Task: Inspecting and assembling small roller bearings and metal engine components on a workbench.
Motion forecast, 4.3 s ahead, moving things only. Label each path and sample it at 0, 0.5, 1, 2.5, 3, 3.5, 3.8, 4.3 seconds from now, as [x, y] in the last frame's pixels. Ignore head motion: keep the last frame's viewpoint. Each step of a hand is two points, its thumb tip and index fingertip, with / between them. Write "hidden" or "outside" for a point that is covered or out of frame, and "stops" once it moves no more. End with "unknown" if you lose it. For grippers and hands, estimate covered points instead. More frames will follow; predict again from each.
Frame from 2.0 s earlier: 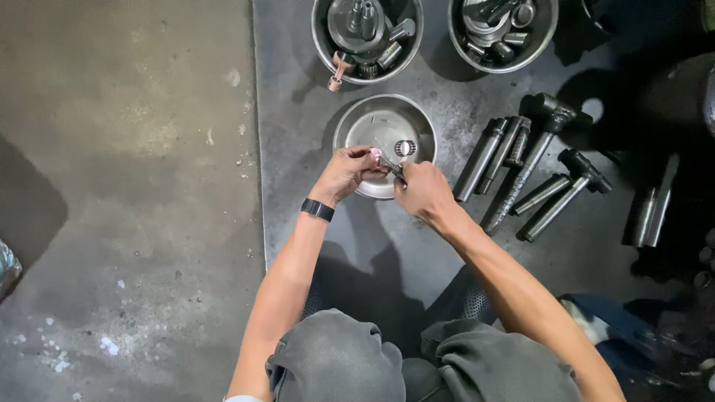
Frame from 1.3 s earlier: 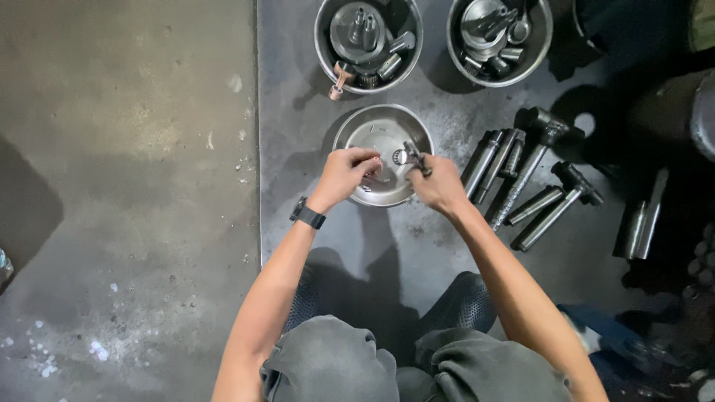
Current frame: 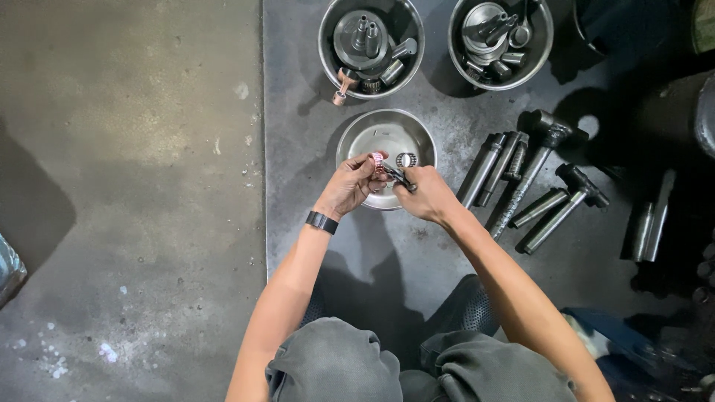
dark metal pliers: [398, 176] [404, 178] [401, 177] [403, 176] [405, 178] [401, 176] [403, 179] [416, 167]
copper bearing cage: [377, 159] [381, 163] [380, 162] [383, 164] [382, 163] [382, 162] [382, 164] [370, 180]
left hand: [370, 159]/[386, 155] [378, 162]/[386, 160] [374, 160]/[388, 157] [376, 160]/[390, 159] [379, 161]/[388, 160] [375, 159]/[389, 158] [380, 162]/[390, 162] [374, 177]/[375, 175]
right hand: [399, 186]/[408, 186] [406, 189]/[411, 187] [403, 188]/[409, 187] [405, 188]/[409, 189] [406, 188]/[410, 184] [403, 188]/[409, 189] [404, 190]/[409, 193] [421, 182]/[428, 181]

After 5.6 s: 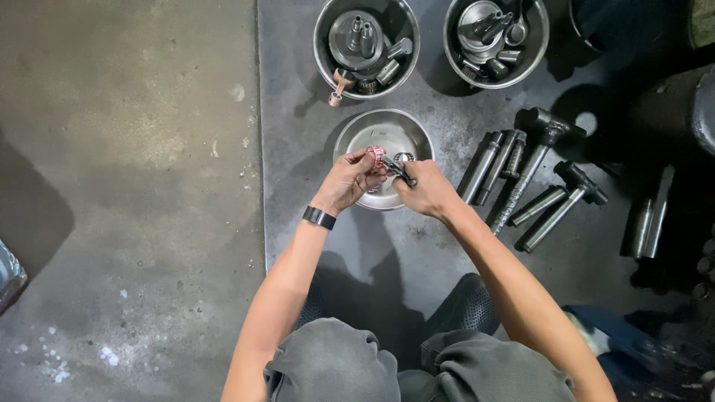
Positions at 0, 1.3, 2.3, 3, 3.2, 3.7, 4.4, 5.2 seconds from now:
dark metal pliers: [398, 170] [398, 176] [399, 174] [401, 174] [401, 172] [401, 176] [401, 176] [456, 145]
left hand: [368, 153]/[383, 152] [375, 160]/[383, 159] [372, 159]/[384, 156] [376, 158]/[385, 156] [380, 156]/[388, 154] [372, 157]/[386, 156] [376, 162]/[387, 160] [371, 163]/[369, 159]
right hand: [398, 180]/[407, 182] [402, 187]/[408, 186] [401, 186]/[408, 185] [405, 183]/[410, 186] [407, 183]/[411, 180] [402, 187]/[409, 190] [404, 187]/[411, 192] [450, 154]/[456, 153]

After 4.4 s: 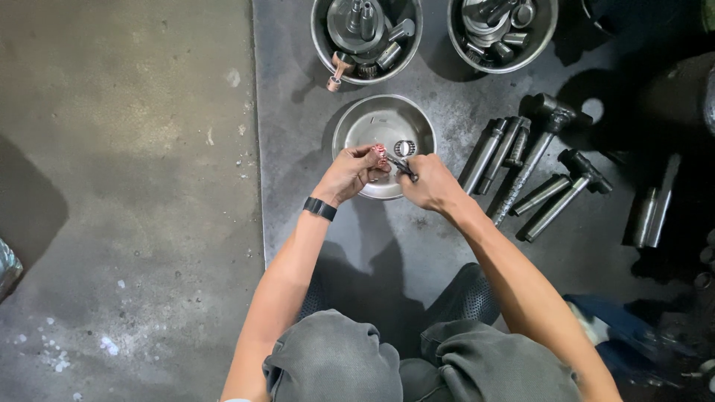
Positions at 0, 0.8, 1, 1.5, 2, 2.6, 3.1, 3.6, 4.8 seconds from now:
dark metal pliers: [401, 165] [457, 133] [447, 134] [446, 117] stops
copper bearing cage: [379, 152] [365, 148] [364, 143] [333, 135] [334, 143] [390, 126] stops
silver bearing cage: [404, 147] [404, 147] [404, 147] hidden hidden [418, 142] [383, 136] [366, 132] [367, 140]
left hand: [375, 151]/[386, 149] [370, 152]/[367, 147] [362, 143]/[367, 138] [332, 136]/[329, 129] [336, 142]/[331, 136] [392, 135]/[385, 110] [372, 129]/[377, 127] [357, 134]/[367, 127] [361, 139]/[365, 135]
right hand: [404, 176]/[410, 181] [450, 142]/[457, 141] [451, 149]/[463, 129] [398, 146]/[400, 124] [386, 147]/[388, 117] [416, 153]/[423, 134] [400, 157]/[396, 138] [400, 152]/[401, 146] [395, 173]/[396, 168]

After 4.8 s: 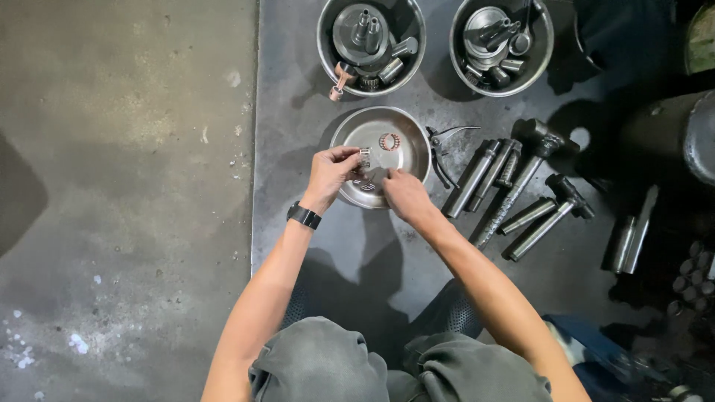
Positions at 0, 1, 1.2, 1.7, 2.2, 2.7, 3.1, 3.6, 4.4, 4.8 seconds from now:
dark metal pliers: [439, 151] [439, 151] [443, 137] [472, 139] [408, 163] [409, 167] [408, 168] [410, 163] [453, 141] [453, 141]
silver bearing cage: [364, 156] [377, 167] [373, 160] [368, 154] [378, 159] [383, 164] [383, 163] [381, 160] [363, 155] [358, 149]
left hand: [359, 155]/[362, 151] [376, 162]/[381, 164] [370, 157]/[374, 162] [364, 152]/[369, 157] [377, 157]/[379, 160] [380, 160]/[383, 164] [379, 157]/[382, 161] [376, 156]/[382, 161] [363, 151]/[366, 149] [355, 147]/[361, 143]
right hand: [388, 189]/[389, 184] [400, 156]/[403, 153] [430, 162]/[451, 119] [458, 150]/[471, 152] [419, 174]/[422, 146] [419, 175]/[430, 170] [412, 179]/[425, 173] [413, 176]/[427, 168] [399, 169]/[399, 162] [380, 178]/[384, 167]

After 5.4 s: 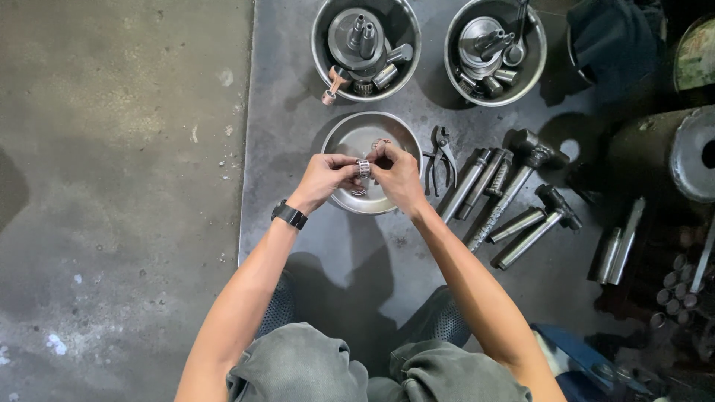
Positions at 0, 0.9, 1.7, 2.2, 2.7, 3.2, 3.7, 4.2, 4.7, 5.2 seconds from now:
dark metal pliers: [442, 153] [442, 153] [442, 153] [443, 145] [404, 172] [392, 170] [394, 167] [390, 172] [395, 154] [394, 172]
silver bearing cage: [363, 169] [349, 165] [365, 173] [353, 163] [366, 165] [369, 167] [368, 162] [371, 164] [373, 165] [370, 160]
right hand: [368, 163]/[370, 159] [382, 182]/[387, 175] [378, 166]/[384, 171] [436, 165]/[453, 155] [412, 182]/[418, 169] [402, 178]/[412, 164] [398, 181]/[412, 172] [395, 181]/[410, 180] [381, 164]/[381, 173] [399, 181]/[405, 178]

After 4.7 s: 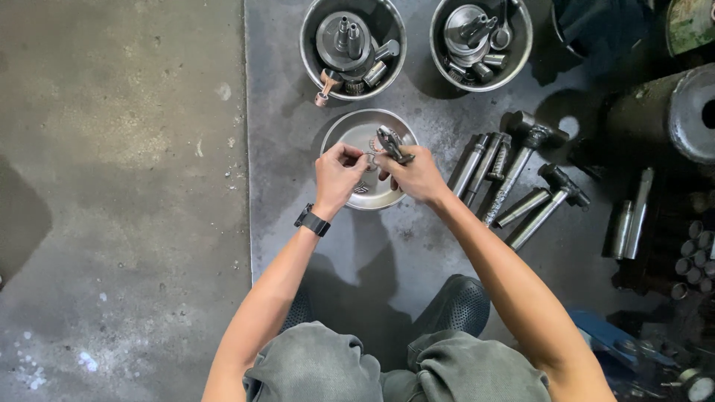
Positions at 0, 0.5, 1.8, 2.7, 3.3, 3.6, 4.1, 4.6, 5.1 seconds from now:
dark metal pliers: [392, 147] [394, 165] [409, 144] [388, 165] [442, 135] [441, 145] stops
silver bearing cage: [372, 161] [369, 156] [380, 160] [366, 159] [358, 161] [347, 159] [342, 160] [358, 167] [347, 162]
left hand: [365, 155]/[361, 156] [363, 154]/[366, 149] [371, 155]/[376, 151] [360, 154]/[366, 150] [355, 159]/[359, 160] [343, 157]/[348, 157] [338, 156]/[345, 152] [353, 163]/[359, 159] [343, 158]/[350, 157]
right hand: [379, 158]/[381, 168] [399, 173]/[405, 170] [387, 151]/[385, 158] [396, 176]/[405, 163] [444, 156]/[454, 140] [399, 176]/[393, 160] [377, 189]/[378, 177] [365, 163]/[365, 157] [375, 192]/[379, 184]

